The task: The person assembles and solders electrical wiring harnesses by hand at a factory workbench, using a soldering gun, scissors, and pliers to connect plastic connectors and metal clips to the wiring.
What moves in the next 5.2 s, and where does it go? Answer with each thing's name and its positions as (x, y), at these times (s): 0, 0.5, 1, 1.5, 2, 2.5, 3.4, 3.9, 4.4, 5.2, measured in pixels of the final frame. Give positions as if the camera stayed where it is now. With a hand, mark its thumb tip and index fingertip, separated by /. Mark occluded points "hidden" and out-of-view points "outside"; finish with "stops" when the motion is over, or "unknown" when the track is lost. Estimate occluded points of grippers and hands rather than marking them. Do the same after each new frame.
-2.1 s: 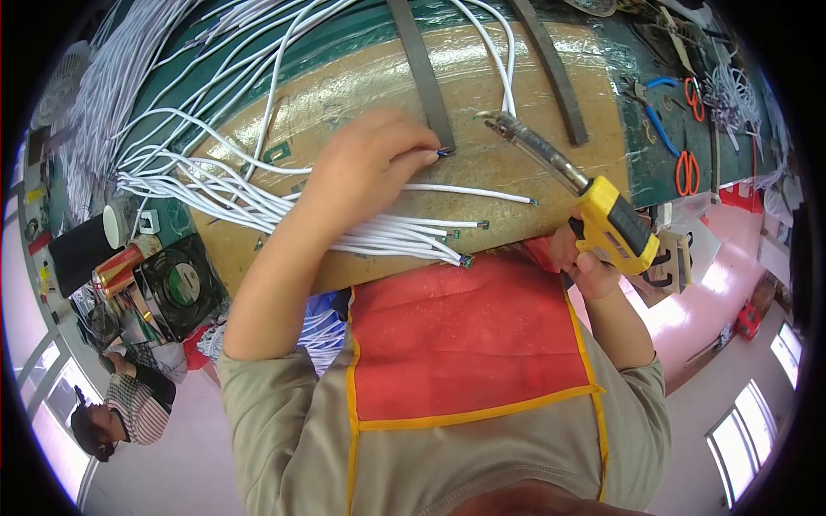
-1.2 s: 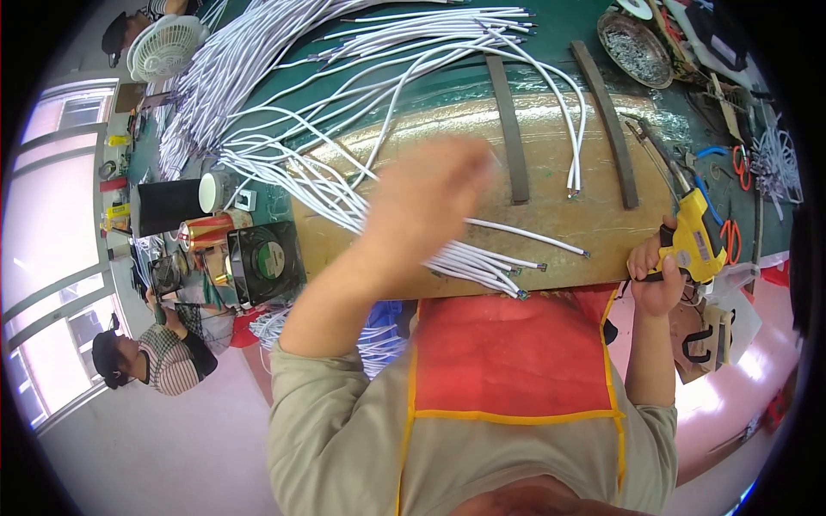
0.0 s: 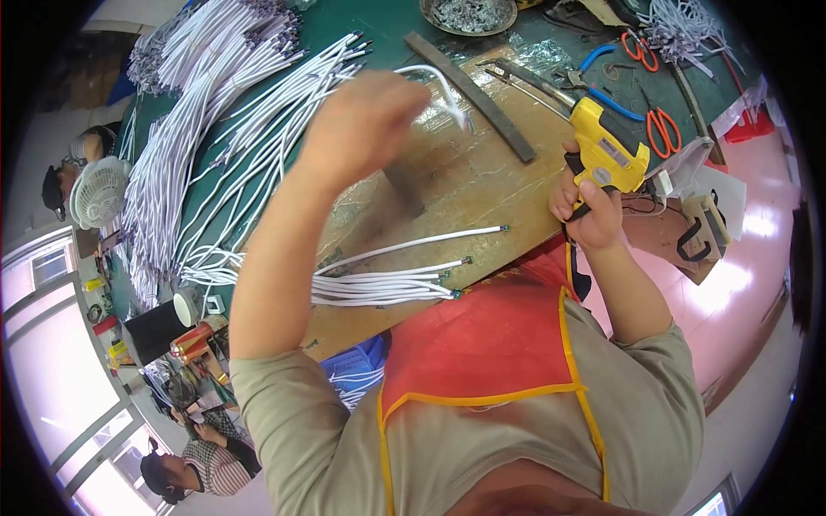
yellow soldering gun: (601, 146) (606, 145) (608, 145) (594, 166) (547, 233) (556, 233) (551, 232) (551, 232) (549, 230) (562, 215)
long white cable with green connector and branch: (419, 70) (320, 102) (200, 172) (376, 100) (385, 131) (388, 139) (385, 140) (385, 139) (386, 137) (386, 128)
right hand: (586, 181)/(563, 142) (587, 183)/(565, 142) (593, 181)/(570, 142) (581, 206)/(556, 160) (538, 283)/(531, 262) (544, 281)/(528, 246) (537, 280)/(529, 243) (541, 277)/(530, 255) (539, 274)/(533, 259) (551, 264)/(532, 222)

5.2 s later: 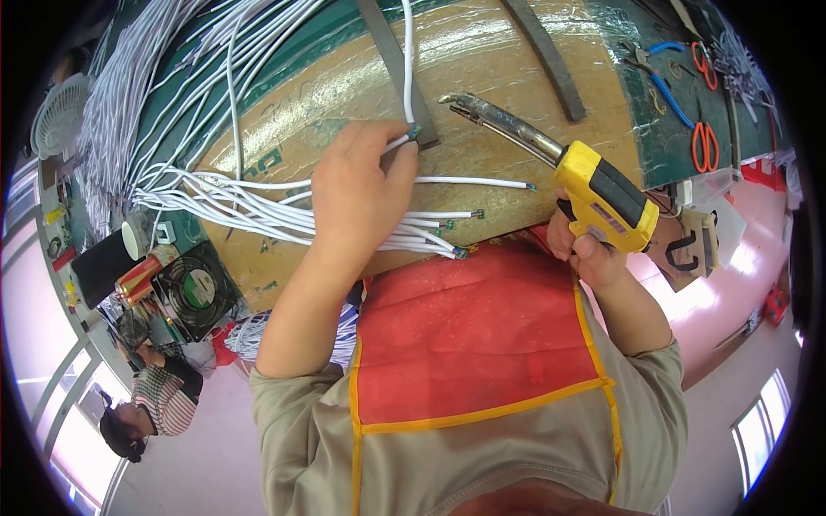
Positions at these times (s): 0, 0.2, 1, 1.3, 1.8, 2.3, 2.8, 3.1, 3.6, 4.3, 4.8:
yellow soldering gun: (599, 193) (615, 189) (646, 174) (658, 159) (668, 143) (675, 143) (678, 144) (675, 132) (666, 126) (675, 138) (669, 133)
long white cable with green connector and branch: (409, 32) (408, 23) outside outside (367, 19) (67, 122) (323, 30) (319, 39) (332, 37) (281, 103) outside
left hand: (410, 146)/(400, 137) (397, 146)/(394, 132) (326, 77)/(320, 73) (418, 140)/(424, 123) (392, 56)/(396, 57) unknown
right hand: (575, 245)/(559, 189) (592, 239)/(568, 174) (625, 219)/(596, 155) (635, 197)/(614, 141) (648, 171)/(627, 128) (659, 171)/(633, 127) (663, 172)/(636, 125) (659, 160)/(633, 114) (650, 155)/(625, 110) (658, 162)/(633, 116) (653, 159)/(632, 114)

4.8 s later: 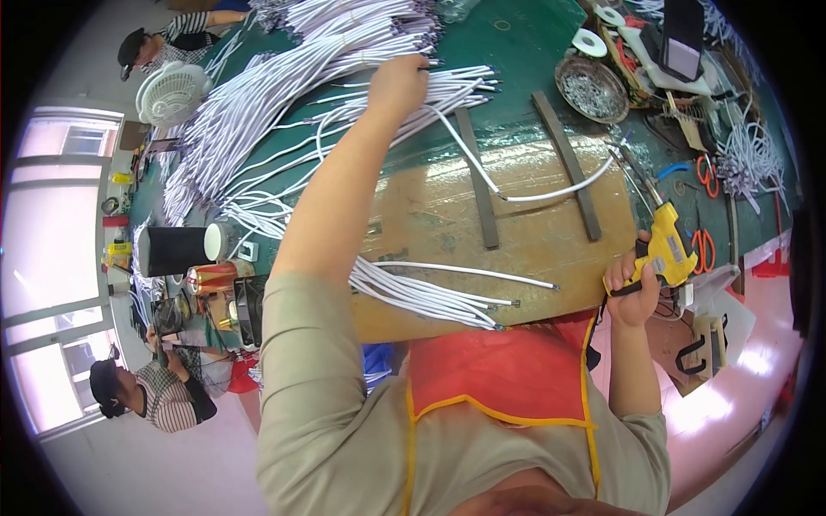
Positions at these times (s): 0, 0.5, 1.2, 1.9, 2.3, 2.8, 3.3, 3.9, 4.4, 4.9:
yellow soldering gun: (666, 243) (667, 240) (655, 230) (554, 197) (560, 190) (578, 182) (576, 187) (569, 190) (571, 188) (543, 180)
long white cable with green connector and branch: (454, 133) (454, 133) (454, 133) (445, 165) (460, 155) (461, 149) (467, 152) stops
short white cable: hidden (398, 85) (469, 179) (427, 241) (439, 241) (437, 223) (431, 233) (432, 236) (414, 245) (412, 248)
left hand: (427, 71)/(424, 63) (432, 84)/(431, 80) (475, 181)/(487, 172) (468, 251)/(474, 230) (475, 250)/(483, 230) (480, 225)/(490, 205) (465, 232)/(468, 222) (465, 230)/(468, 219) (465, 230)/(474, 218) (467, 232)/(475, 219)
right hand: (651, 265)/(640, 231) (651, 263)/(641, 231) (631, 259)/(625, 217) (532, 239)/(529, 185) (542, 235)/(534, 182) (558, 218)/(554, 167) (555, 227)/(557, 172) (548, 231)/(551, 176) (548, 231)/(551, 187) (527, 219)/(518, 186)

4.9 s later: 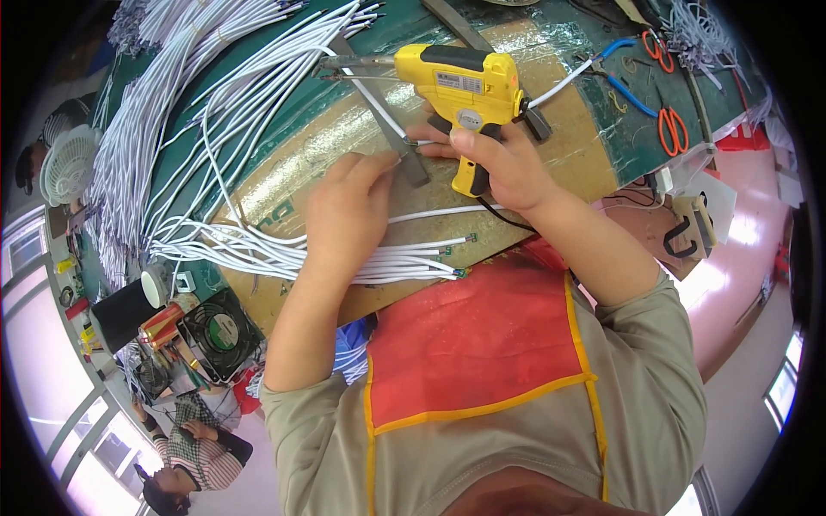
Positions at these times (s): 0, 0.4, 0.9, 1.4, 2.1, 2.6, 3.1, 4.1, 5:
yellow soldering gun: (458, 86) (448, 94) (442, 98) (425, 125) (443, 110) (547, 138) (556, 209) (543, 212) (543, 209)
long white cable with green connector and branch: (359, 88) (366, 104) (366, 102) (340, 74) (344, 80) (354, 94) stops
short white cable: (329, 217) (329, 217) (327, 215) (328, 211) (323, 216) (322, 215) (326, 205) (318, 197) (316, 196)
left hand: (386, 176)/(391, 157) (389, 168)/(385, 160) (387, 169)/(384, 163) (391, 175)/(394, 164) (401, 176)/(406, 165) (405, 171)/(403, 165) (401, 163)/(397, 163) stops
right hand: (450, 138)/(430, 103) (444, 148)/(421, 121) (440, 153)/(420, 123) (429, 181)/(422, 135) (441, 167)/(423, 140) (531, 206)/(504, 143) (539, 259)/(533, 234) (530, 256)/(522, 229) (529, 252)/(522, 226)

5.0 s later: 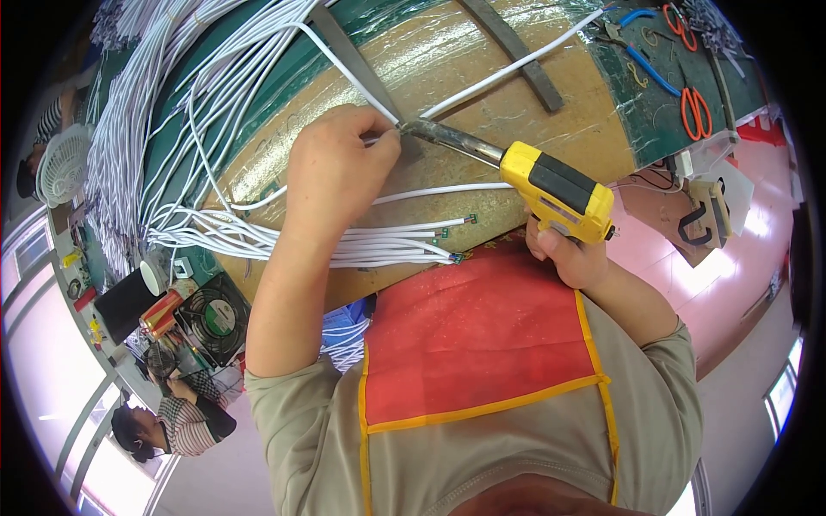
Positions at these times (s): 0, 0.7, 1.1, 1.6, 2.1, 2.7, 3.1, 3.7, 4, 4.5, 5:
yellow soldering gun: (551, 188) (548, 188) (548, 188) (549, 187) (575, 183) (575, 188) (631, 163) (681, 159) (657, 152) (494, 26) outside
long white cable with green connector and branch: (341, 67) (341, 67) (340, 66) (338, 64) (342, 64) (318, 83) (311, 55) (296, 61) (314, 83) (330, 78) (323, 53)
short white cable: (294, 182) (294, 184) (293, 183) (296, 184) (320, 172) (328, 181) (330, 175) (330, 175) (330, 175) (345, 221) (266, 64)
left hand: (389, 137)/(379, 130) (389, 136)/(383, 134) (389, 137)/(383, 135) (389, 138)/(383, 136) (381, 144)/(379, 115) (379, 165)/(383, 137) (384, 131)/(413, 112) (351, 140)/(357, 107) (326, 160)/(316, 121) (352, 230)/(346, 217) (315, 115)/(302, 72)
right hand: (534, 237)/(528, 206) (532, 241)/(529, 208) (532, 240)/(530, 210) (532, 239)/(529, 206) (553, 233)/(536, 187) (557, 237)/(542, 193) (609, 211)/(580, 152) (662, 198)/(628, 134) (638, 197)/(598, 132) (484, 71)/(461, 32) (389, 21)/(361, 11)

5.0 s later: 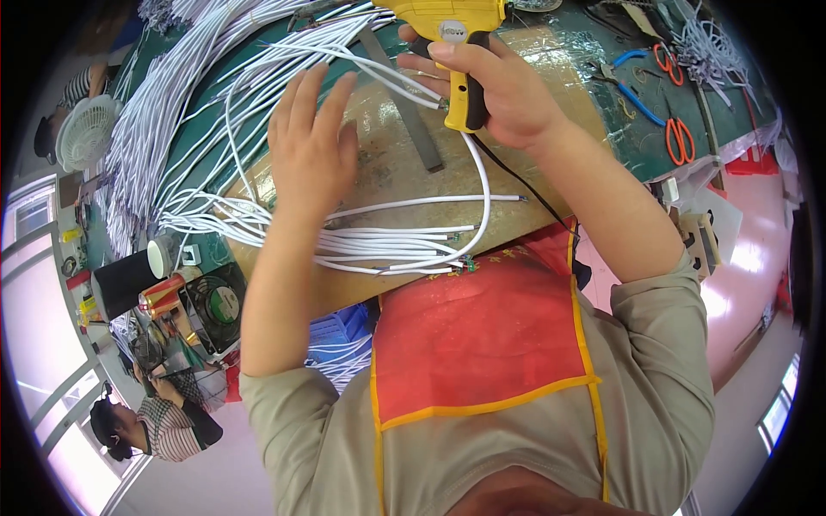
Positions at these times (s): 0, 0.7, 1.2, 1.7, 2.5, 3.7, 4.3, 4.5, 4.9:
yellow soldering gun: (452, 23) (570, 128) (572, 123) (552, 76) (519, 56) (560, 158) stops
long white cable with green connector and branch: (368, 70) (390, 53) (382, 51) (369, 203) (290, 118) (294, 171) stops
short white cable: (355, 54) (386, 38) (383, 41) (358, 43) (415, 207) (428, 207) stops
left hand: (354, 120)/(351, 81) (347, 74)/(352, 48) (352, 55)/(352, 43) (346, 243)/(338, 236) (370, 132)/(375, 100) (404, 127)/(394, 135) stops
right hand: (436, 47)/(410, 37) (562, 153)/(529, 122) (565, 145)/(534, 120) (547, 102)/(513, 77) (511, 91)/(484, 62) (548, 203)/(531, 173) (545, 200)/(533, 179) stops

